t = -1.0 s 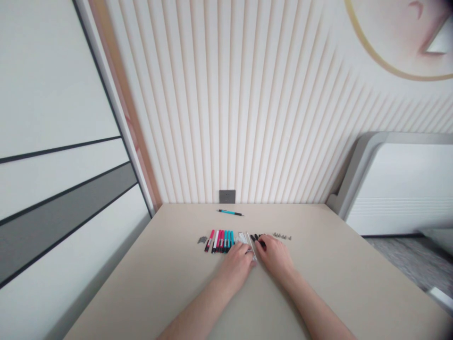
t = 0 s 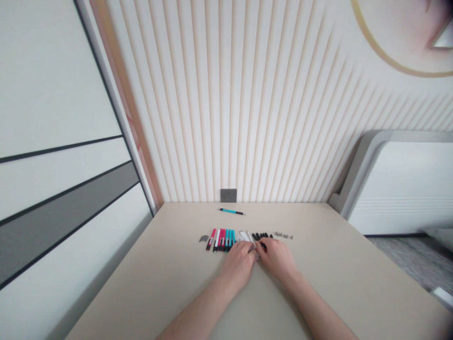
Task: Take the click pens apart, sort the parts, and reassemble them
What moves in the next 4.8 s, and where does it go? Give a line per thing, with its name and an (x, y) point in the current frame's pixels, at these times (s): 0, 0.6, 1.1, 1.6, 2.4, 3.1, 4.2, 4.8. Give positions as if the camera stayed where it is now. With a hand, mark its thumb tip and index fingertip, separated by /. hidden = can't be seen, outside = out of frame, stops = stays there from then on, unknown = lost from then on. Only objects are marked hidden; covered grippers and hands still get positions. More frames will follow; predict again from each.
black pen grip: (263, 246) (261, 249) (262, 249) (258, 243) (255, 236) (255, 236) (246, 241) (236, 253)
left hand: (255, 255)/(259, 255) (255, 260)/(256, 255) (254, 259)/(256, 257) (251, 247)/(255, 241) (195, 233)/(196, 238) (203, 240)/(206, 237) (222, 248)/(227, 235) (231, 257)/(234, 252)
right hand: (259, 243)/(260, 251) (256, 246)/(257, 256) (255, 246)/(258, 258) (254, 242)/(254, 253) (257, 243)/(249, 231) (253, 241)/(252, 235) (252, 242)/(250, 241) (243, 253)/(236, 255)

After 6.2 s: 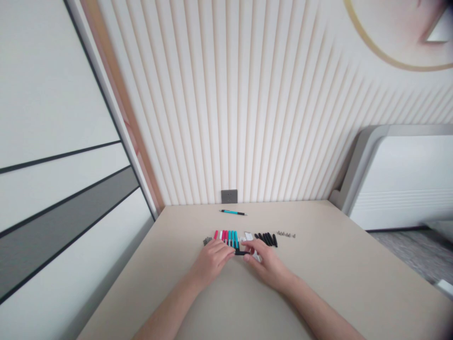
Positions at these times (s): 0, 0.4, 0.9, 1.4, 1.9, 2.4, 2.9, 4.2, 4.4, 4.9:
black pen grip: (240, 253) (239, 253) (256, 234) (258, 237) stops
left hand: (233, 254)/(236, 255) (232, 254)/(230, 264) (229, 253)/(226, 263) (229, 254)/(227, 265) (230, 255)/(227, 265) (230, 255)/(227, 266) (229, 254)/(227, 265) (241, 261)/(237, 268) (241, 262)/(236, 269) (210, 243)/(210, 254)
right hand: (247, 256)/(241, 251) (247, 256)/(240, 254) (259, 238)/(256, 236) (261, 242)/(258, 240) (262, 246)/(257, 243) (262, 240)/(257, 239) (278, 241)/(274, 236) (242, 268)/(238, 263) (242, 265)/(238, 264) (286, 230)/(283, 226)

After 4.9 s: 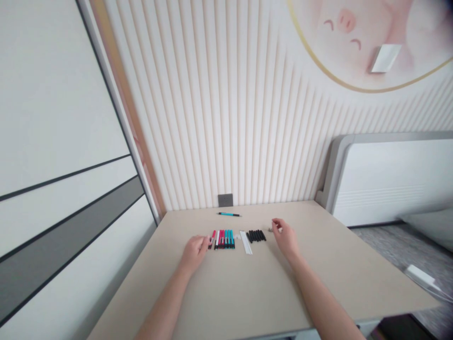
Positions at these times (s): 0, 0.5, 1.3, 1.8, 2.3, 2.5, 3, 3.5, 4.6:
turquoise click pen barrel: (226, 214) (226, 214) (226, 214) (225, 224) (224, 236) (227, 238) (226, 241) stops
black pen grip with white refill: (236, 215) (236, 215) (236, 215) (236, 225) (236, 237) (241, 237) stops
small metal pen tip: (241, 216) (241, 216) (241, 216) hidden hidden hidden hidden hidden (246, 238)
left hand: (208, 238)/(209, 248) (201, 234)/(203, 244) (202, 234)/(204, 245) (200, 233)/(204, 238) (214, 241)/(217, 232) (219, 243)/(222, 236) (218, 242)/(219, 243) (218, 244)/(219, 246) (216, 242)/(216, 249)
right hand: (274, 225)/(272, 223) (288, 234)/(286, 233) (268, 221)/(265, 218) unknown

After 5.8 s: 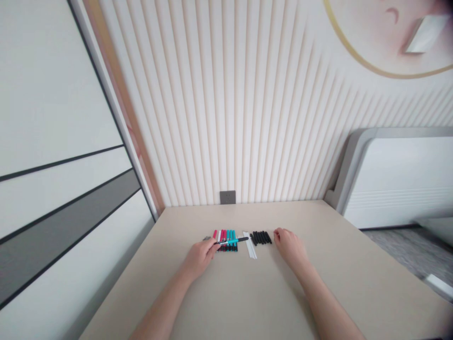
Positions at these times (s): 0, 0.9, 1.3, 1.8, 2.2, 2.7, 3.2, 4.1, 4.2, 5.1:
black pen grip with white refill: (243, 239) (243, 240) (244, 245) (245, 248) (245, 249) (244, 248) (245, 246) (245, 249) (247, 250) (245, 267)
left hand: (218, 245)/(214, 255) (218, 246)/(215, 254) (218, 245)/(218, 252) (221, 250)/(219, 258) (221, 250)/(216, 264) (218, 248)/(220, 249) (219, 246)/(217, 256) (219, 248)/(220, 255) (220, 248)/(220, 255) (212, 243)/(211, 251)
right hand: (278, 234)/(276, 239) (282, 237)/(282, 232) (261, 234)/(258, 235) (249, 247)/(245, 252) (248, 248)/(245, 252) (247, 246)/(250, 260) (247, 248)/(243, 244) (245, 251)/(242, 248) (245, 252)/(242, 253) (245, 271)/(242, 271)

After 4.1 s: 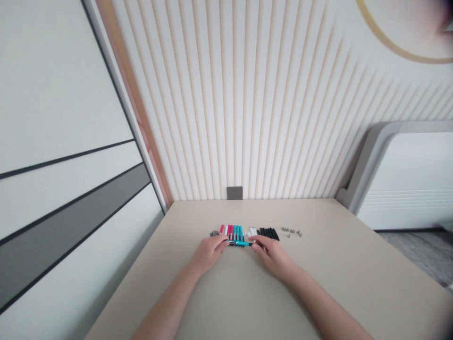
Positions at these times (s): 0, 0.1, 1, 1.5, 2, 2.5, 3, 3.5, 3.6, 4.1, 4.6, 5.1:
turquoise click pen barrel: (238, 244) (238, 244) (228, 236) (233, 254) (231, 245) (200, 222) (215, 228) (217, 233) stops
black pen grip with white refill: (252, 245) (254, 246) (253, 262) (250, 263) (248, 266) stops
left hand: (227, 242)/(227, 249) (227, 242)/(227, 248) (220, 237)/(219, 244) (229, 252)/(225, 258) (223, 247)/(224, 248) (199, 226)/(199, 224) (212, 232)/(214, 228) (214, 237)/(219, 232) (217, 238)/(221, 235) (215, 238)/(221, 233) (212, 238)/(218, 234) (215, 240)/(221, 237)
right hand: (253, 247)/(249, 244) (252, 247)/(249, 248) (252, 265)/(250, 265) (244, 262)/(240, 260) (245, 261)/(241, 261) (241, 265)/(235, 264) (242, 264)/(240, 266) (245, 258)/(244, 260) stops

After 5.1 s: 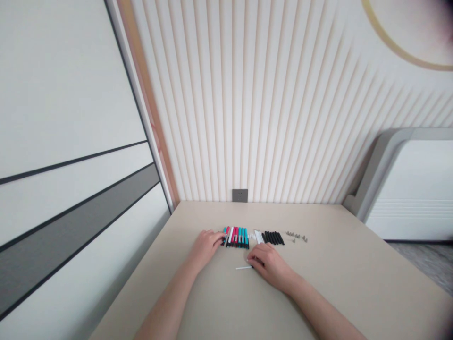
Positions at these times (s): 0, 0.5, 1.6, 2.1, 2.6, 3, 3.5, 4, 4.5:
left hand: (221, 240)/(227, 237) (225, 242)/(228, 237) (217, 239)/(227, 234) (217, 238)/(225, 233) (225, 244)/(232, 241) (226, 245)/(231, 240) (227, 245)/(231, 241) (238, 254)/(240, 252) (243, 262)/(242, 264)
right hand: (250, 260)/(250, 264) (251, 260)/(250, 263) (251, 260)/(250, 264) (251, 261)/(250, 264) (255, 250)/(250, 250) (264, 237)/(261, 239) (257, 239)/(255, 241) (256, 240)/(257, 243) (256, 246)/(256, 250)

